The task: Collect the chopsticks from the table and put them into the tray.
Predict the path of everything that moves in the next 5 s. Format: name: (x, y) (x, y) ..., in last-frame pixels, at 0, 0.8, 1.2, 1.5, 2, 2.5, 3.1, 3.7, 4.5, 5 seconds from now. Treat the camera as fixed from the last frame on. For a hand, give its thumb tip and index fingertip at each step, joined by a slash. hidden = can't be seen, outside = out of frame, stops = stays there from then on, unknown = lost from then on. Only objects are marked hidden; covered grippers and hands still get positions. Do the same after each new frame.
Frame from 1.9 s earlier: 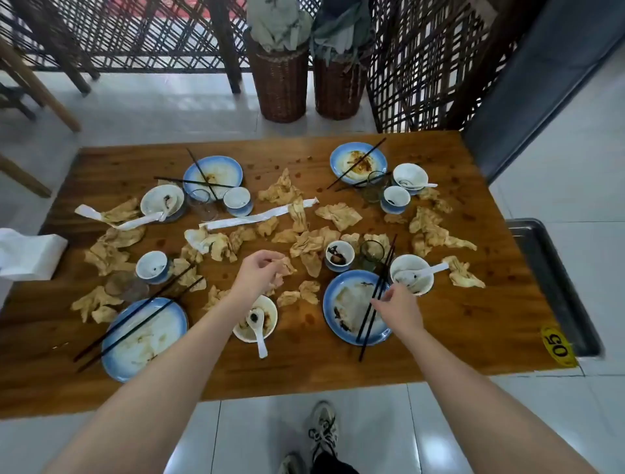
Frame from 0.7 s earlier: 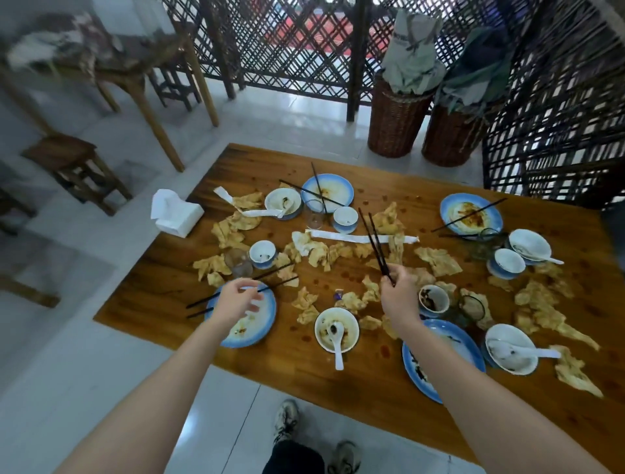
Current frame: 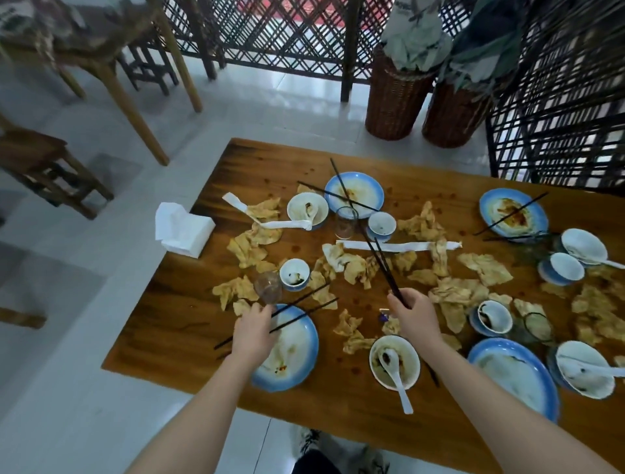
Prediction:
black chopsticks: (393, 285) (446, 273) (460, 254) (465, 252) (473, 252) (496, 245) (573, 225) (543, 211) (530, 220) (553, 182)
black chopsticks: (278, 319) (311, 243) (324, 194) (342, 192) (347, 188) (363, 137) (388, 175) (391, 207) stops
black chopsticks: (342, 193) (342, 193) (342, 193) (342, 193) (350, 191) (370, 135) (391, 177) (393, 208) stops
black chopsticks: (513, 222) (513, 222) (513, 222) (513, 222) (513, 222) (513, 222) (513, 222) (513, 222) (522, 232) (556, 182)
left hand: (279, 325)/(275, 306) (314, 249)/(310, 252) (324, 197)/(329, 190) (339, 196)/(350, 185) (349, 192)/(350, 192) (367, 140)/(363, 145) (411, 169)/(399, 183) (409, 207)/(399, 214) (409, 208)/(401, 212) (411, 202)/(400, 209)
right hand: (390, 295)/(387, 295) (437, 273)/(433, 277) (449, 252)/(449, 250) (456, 249)/(455, 246) (463, 252)/(462, 247) (481, 243)/(482, 240) (554, 232)/(558, 226) (552, 225)/(530, 204) (531, 237)/(527, 227) (554, 181)/(551, 183)

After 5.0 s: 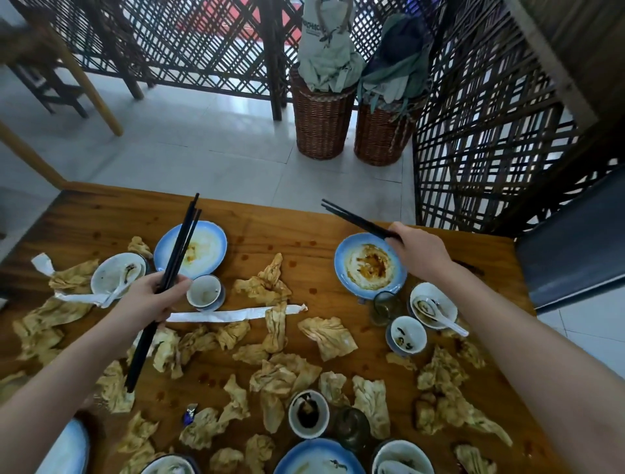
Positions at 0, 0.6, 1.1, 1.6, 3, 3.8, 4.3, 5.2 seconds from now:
black chopsticks: (391, 236) (407, 379) outside outside outside outside outside outside
black chopsticks: (164, 288) (101, 379) outside outside outside (602, 439) outside (623, 467)
black chopsticks: (166, 289) (106, 378) outside outside outside (614, 441) hidden hidden
black chopsticks: (391, 236) (408, 364) outside outside outside outside hidden hidden
left hand: (193, 280)/(192, 284) (163, 332)/(165, 335) (335, 464)/(333, 456) outside outside (596, 434)/(596, 433) outside outside/(597, 458)
right hand: (389, 235)/(389, 236) (398, 331)/(382, 341) outside outside outside outside outside outside

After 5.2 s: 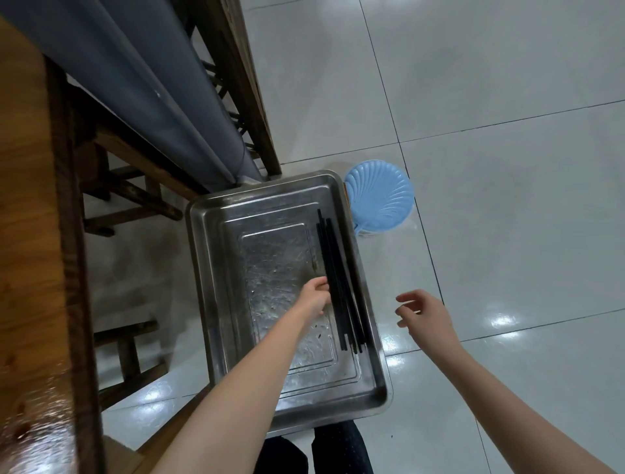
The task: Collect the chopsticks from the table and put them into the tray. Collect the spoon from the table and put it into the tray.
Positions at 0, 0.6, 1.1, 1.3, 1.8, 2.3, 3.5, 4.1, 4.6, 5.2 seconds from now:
black chopsticks: (335, 283) (326, 304) stops
white ceramic spoon: outside outside outside outside outside outside outside outside (93, 398) (287, 271)
white ceramic spoon: outside outside outside outside outside outside outside outside (307, 447) (342, 280)
left hand: (325, 302)/(326, 281) (242, 297)/(237, 256) outside outside outside outside outside outside outside (275, 321)/(278, 301)
right hand: (403, 309)/(395, 301) (352, 297)/(351, 269) (17, 334)/(18, 280) outside outside outside outside outside outside (352, 296)/(346, 297)

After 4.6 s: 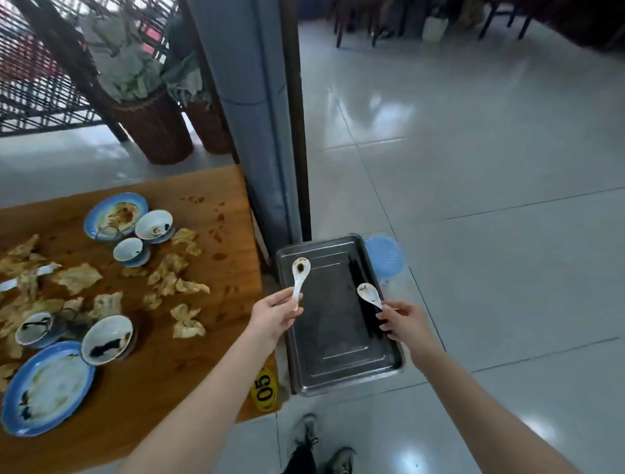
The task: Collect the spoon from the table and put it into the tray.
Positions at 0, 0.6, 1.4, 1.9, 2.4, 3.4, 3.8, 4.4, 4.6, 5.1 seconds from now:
white ceramic spoon: (299, 277) (341, 274) (351, 280) stops
white ceramic spoon: (371, 295) (370, 278) (362, 277) stops
white ceramic spoon: (159, 231) (159, 231) (159, 231) (159, 231) (159, 231) (162, 231) (163, 228) (58, 237) (17, 252) outside
left hand: (298, 302)/(297, 293) (341, 289)/(340, 284) (361, 292)/(359, 289) (338, 294)/(337, 286) (249, 307)/(247, 295) (47, 282)/(51, 272) (25, 295)/(27, 287) outside outside outside
right hand: (383, 309)/(380, 308) (377, 279)/(374, 281) (409, 312)/(405, 311) (420, 307)/(415, 303) (332, 284)/(330, 277) (162, 232)/(161, 229) (161, 229)/(157, 228) (47, 246)/(38, 245) outside outside

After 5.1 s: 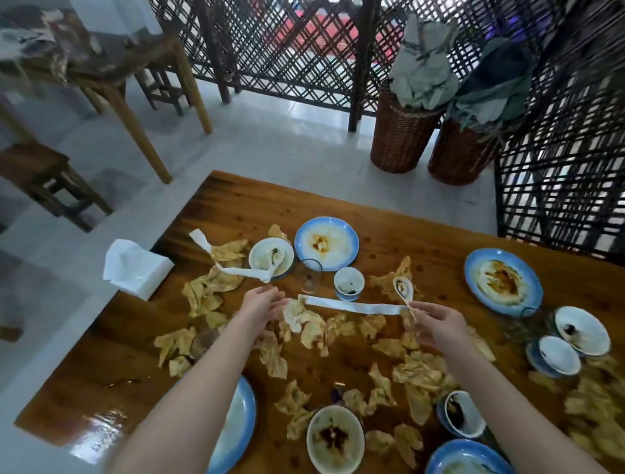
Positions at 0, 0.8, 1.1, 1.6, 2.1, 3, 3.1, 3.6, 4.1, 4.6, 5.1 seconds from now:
white ceramic spoon: (404, 292) (473, 329) (605, 429) outside outside outside outside outside stops
white ceramic spoon: (272, 262) (317, 260) (412, 295) outside outside outside outside outside outside stops
left hand: (277, 291)/(274, 290) (320, 279)/(316, 273) (425, 346)/(415, 330) outside outside outside outside outside outside outside outside
right hand: (412, 310)/(408, 306) (481, 353)/(474, 345) (614, 463)/(605, 449) outside outside outside outside outside outside outside outside

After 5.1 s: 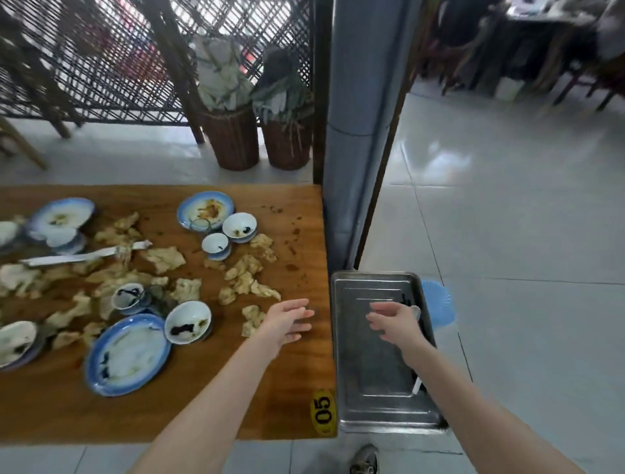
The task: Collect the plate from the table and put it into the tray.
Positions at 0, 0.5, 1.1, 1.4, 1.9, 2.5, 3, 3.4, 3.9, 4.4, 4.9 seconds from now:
blue-rimmed plate: (128, 354) (128, 354) (128, 354) (128, 354) (128, 354) (128, 356) (82, 366) outside outside outside outside
left hand: (303, 309)/(309, 303) (120, 364)/(124, 355) (46, 381)/(51, 370) (59, 356)/(65, 345) (76, 346)/(88, 338) (90, 349)/(103, 337) (42, 364)/(52, 356) outside outside outside outside
right hand: (370, 315)/(369, 307) (222, 338)/(224, 328) (160, 331)/(159, 323) (155, 308)/(153, 302) (163, 322)/(164, 320) (155, 371)/(175, 362) (124, 376)/(138, 362) (1, 369)/outside outside outside outside

